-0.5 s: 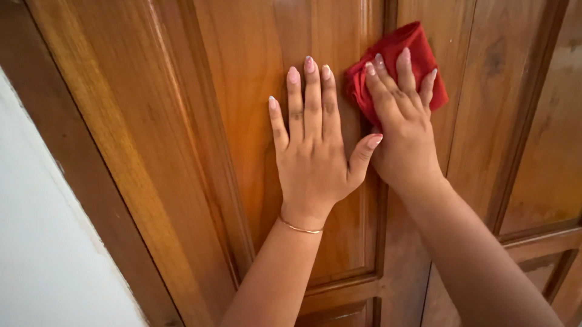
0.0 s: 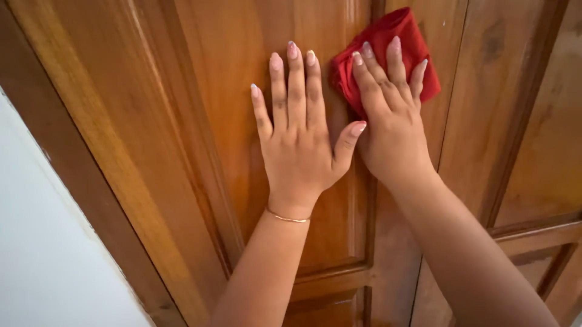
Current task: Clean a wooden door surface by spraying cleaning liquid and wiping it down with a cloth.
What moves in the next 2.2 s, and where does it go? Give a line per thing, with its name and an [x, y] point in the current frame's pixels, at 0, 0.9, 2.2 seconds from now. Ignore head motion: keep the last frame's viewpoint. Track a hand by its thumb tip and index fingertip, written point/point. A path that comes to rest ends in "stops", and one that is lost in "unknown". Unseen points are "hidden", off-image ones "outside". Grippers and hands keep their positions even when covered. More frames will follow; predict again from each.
red cloth: [386, 60] [420, 35] [388, 94]
left hand: [361, 116]/[306, 55] [381, 104]/[318, 49] [372, 128]/[309, 57]
right hand: [363, 104]/[360, 50] [405, 90]/[392, 37] [363, 130]/[356, 86]

